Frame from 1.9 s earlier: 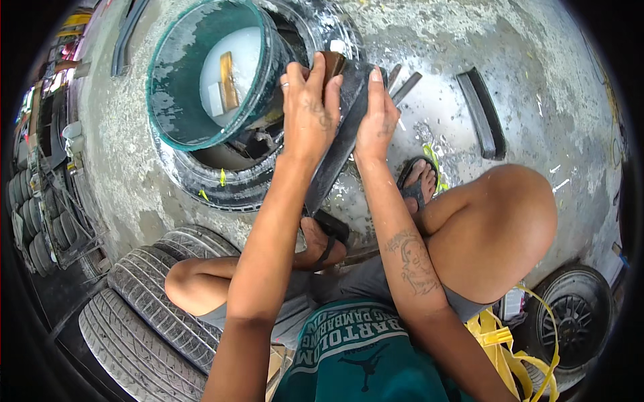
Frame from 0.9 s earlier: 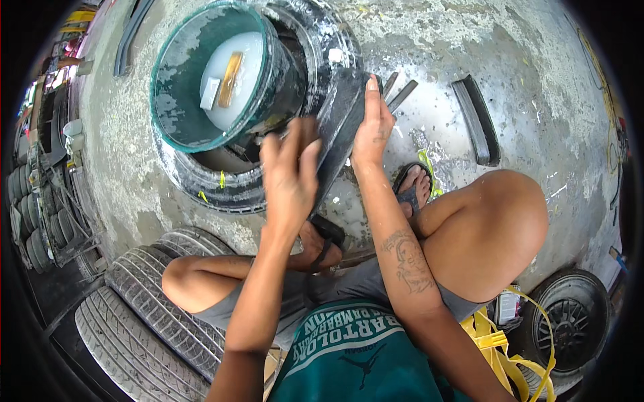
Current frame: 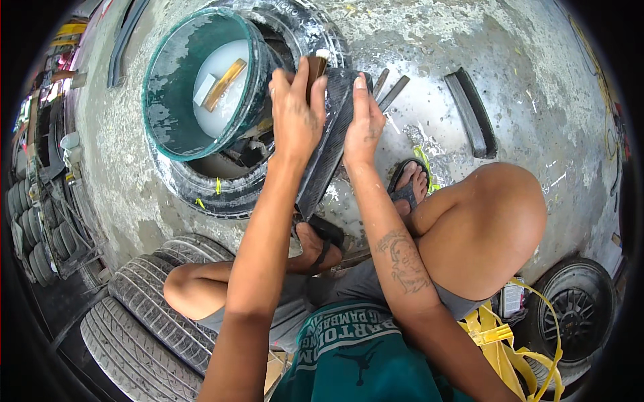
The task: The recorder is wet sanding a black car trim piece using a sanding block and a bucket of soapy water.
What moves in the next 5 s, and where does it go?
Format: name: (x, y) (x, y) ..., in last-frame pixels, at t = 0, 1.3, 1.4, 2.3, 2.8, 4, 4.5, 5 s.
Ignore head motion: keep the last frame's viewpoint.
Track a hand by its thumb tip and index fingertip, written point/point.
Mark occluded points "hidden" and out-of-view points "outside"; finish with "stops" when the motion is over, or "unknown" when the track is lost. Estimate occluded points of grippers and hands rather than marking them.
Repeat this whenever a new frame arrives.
black car trim piece: (328, 144) (344, 139) (335, 145) (336, 145) (339, 140) (336, 146) (336, 146) (332, 148)
brown sanding block with dark sandpaper: (309, 83) (321, 130) (312, 90) (316, 97) (292, 127) (226, 74) (261, 87) (312, 109)
left hand: (319, 91)/(303, 68) (331, 129)/(318, 101) (325, 89)/(309, 66) (327, 97)/(311, 73) (307, 128)/(287, 100) (231, 54)/(224, 45) (265, 73)/(260, 66) (329, 113)/(329, 79)
right hand: (359, 82)/(358, 77) (370, 84)/(369, 78) (364, 81)/(362, 75) (363, 82)/(361, 76) (378, 84)/(369, 78) (382, 83)/(369, 74) (381, 85)/(370, 80) (374, 81)/(352, 80)

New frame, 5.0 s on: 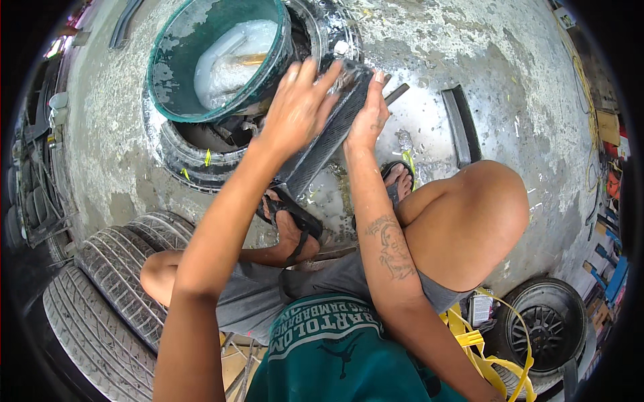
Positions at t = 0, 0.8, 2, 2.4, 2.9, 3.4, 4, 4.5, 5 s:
black car trim piece: (327, 136) (331, 135) (334, 131) (335, 130) (338, 125) (338, 125) (330, 126) (335, 128) (334, 130)
brown sanding block with dark sandpaper: (318, 92) (306, 120) (267, 165) (283, 167) (291, 134) (290, 135) (262, 124) (275, 159) (311, 105)
left hand: (333, 99)/(341, 67) (321, 122)/(332, 91) (277, 166)/(262, 138) (292, 169)/(277, 142) (303, 136)/(287, 109) (303, 137)/(286, 107) (275, 118)/(260, 98) (289, 164)/(276, 133) (326, 110)/(327, 77)
right hand: (381, 78)/(358, 74) (382, 75)/(357, 74) (386, 79)/(372, 74) (385, 78)/(370, 72) (387, 75)/(366, 70) (389, 75)/(369, 69) (380, 70)/(363, 69) (386, 71)/(368, 69) (373, 73)/(362, 71)

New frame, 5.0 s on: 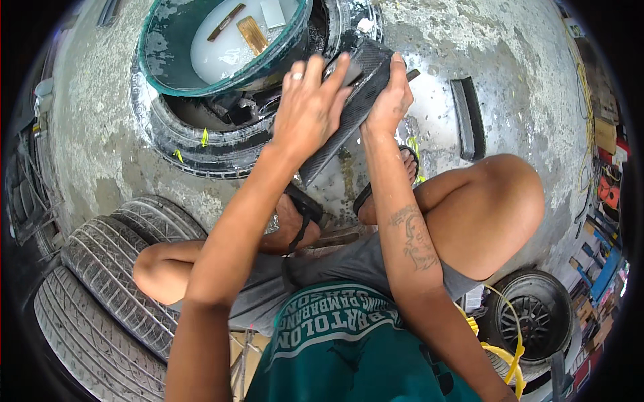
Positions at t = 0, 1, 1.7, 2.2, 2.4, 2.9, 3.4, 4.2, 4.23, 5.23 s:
black car trim piece: (347, 113) (341, 115) (344, 113) (344, 114) (339, 118) (343, 139) (345, 153) (350, 150) (349, 150) (356, 154)
brown sanding block with dark sandpaper: (330, 84) (338, 80) (332, 89) (343, 78) (342, 64) (307, 111) (325, 108) (334, 97) (335, 98) (337, 108)
left hand: (344, 91)/(350, 56) (344, 87)/(363, 57) (340, 99)/(360, 68) (354, 87)/(370, 56) (353, 69)/(354, 37) (318, 113)/(307, 78) (340, 104)/(328, 76) (349, 112)/(338, 76) (349, 113)/(337, 76) (349, 123)/(345, 88)
right hand: (396, 58)/(380, 54) (392, 54)/(380, 55) (405, 60)/(372, 61) (398, 62)/(376, 60) (381, 58)/(356, 61) (354, 96)/(353, 83) (353, 92)/(352, 81) (382, 94)/(362, 80) stops

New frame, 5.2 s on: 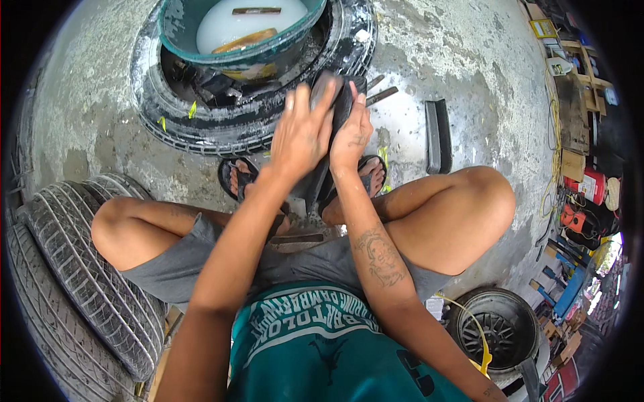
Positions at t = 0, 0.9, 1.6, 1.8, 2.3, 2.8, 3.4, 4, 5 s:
black car trim piece: (330, 147) (331, 145) (330, 144) (312, 142) (325, 137) (313, 144) (330, 139) (325, 127) (313, 131)
brown sanding block with dark sandpaper: (320, 98) (321, 114) (319, 114) (318, 62) (314, 108) (320, 74) (319, 102) outside (312, 72)
left hand: (329, 114)/(330, 82) (324, 127)/(327, 92) (329, 116)/(330, 84) (330, 77)/(330, 47) (323, 117)/(326, 84) (328, 91)/(331, 59) (327, 109)/(329, 78) outside (321, 81)/(318, 58)
right hand: (363, 94)/(348, 82) (360, 95)/(345, 85) (361, 96)/(347, 84) (358, 92)/(344, 81) (355, 98)/(343, 85) (353, 97)/(339, 83) (362, 101)/(344, 87) (356, 108)/(346, 95) (356, 98)/(349, 85)

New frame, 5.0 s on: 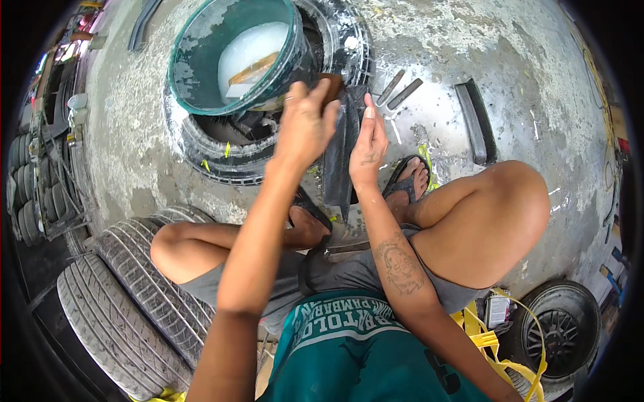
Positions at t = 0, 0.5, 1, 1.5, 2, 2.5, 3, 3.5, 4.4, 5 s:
black car trim piece: (340, 151) (353, 154) (351, 160) (354, 158) (345, 147) (348, 138) (353, 138) (354, 141) (340, 148) (343, 148)
brown sanding block with dark sandpaper: (321, 98) (335, 121) (334, 123) (338, 111) (296, 137) (295, 134) (303, 135) (306, 125) (298, 138) (315, 113)
left hand: (331, 105)/(323, 84) (346, 123)/(341, 97) (347, 135)/(340, 103) (346, 118)/(339, 92) (311, 142)/(291, 118) (305, 136)/(298, 114) (312, 135)/(311, 111) (328, 122)/(335, 102) (308, 136)/(298, 112) (331, 116)/(321, 88)
right hand: (372, 111)/(366, 99) (375, 115)/(361, 106) (374, 113)/(361, 102) (380, 112)/(365, 102) (358, 118)/(360, 101) (352, 116)/(351, 103) (353, 120)/(351, 107) (359, 113)/(348, 103) (351, 111)/(342, 102) (351, 111)/(341, 102)

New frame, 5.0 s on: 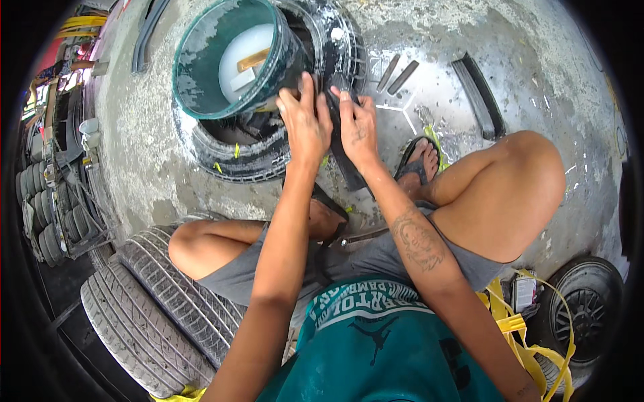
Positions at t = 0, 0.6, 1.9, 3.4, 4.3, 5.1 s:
black car trim piece: (342, 136) (336, 143) (340, 151) (337, 141) stops
brown sanding block with dark sandpaper: (310, 106) (287, 129) (324, 99) (320, 90) (291, 119) (316, 81)
left hand: (326, 106)/(312, 81) (300, 125)/(280, 108) (337, 105)/(329, 76) (330, 91)/(321, 67) (301, 113)/(286, 92) (323, 83)/(308, 65)
right hand: (344, 99)/(335, 92) (358, 86)/(357, 83) (355, 90)/(367, 94) (356, 97)/(369, 99) (362, 94)/(364, 91) (358, 92)/(367, 94)

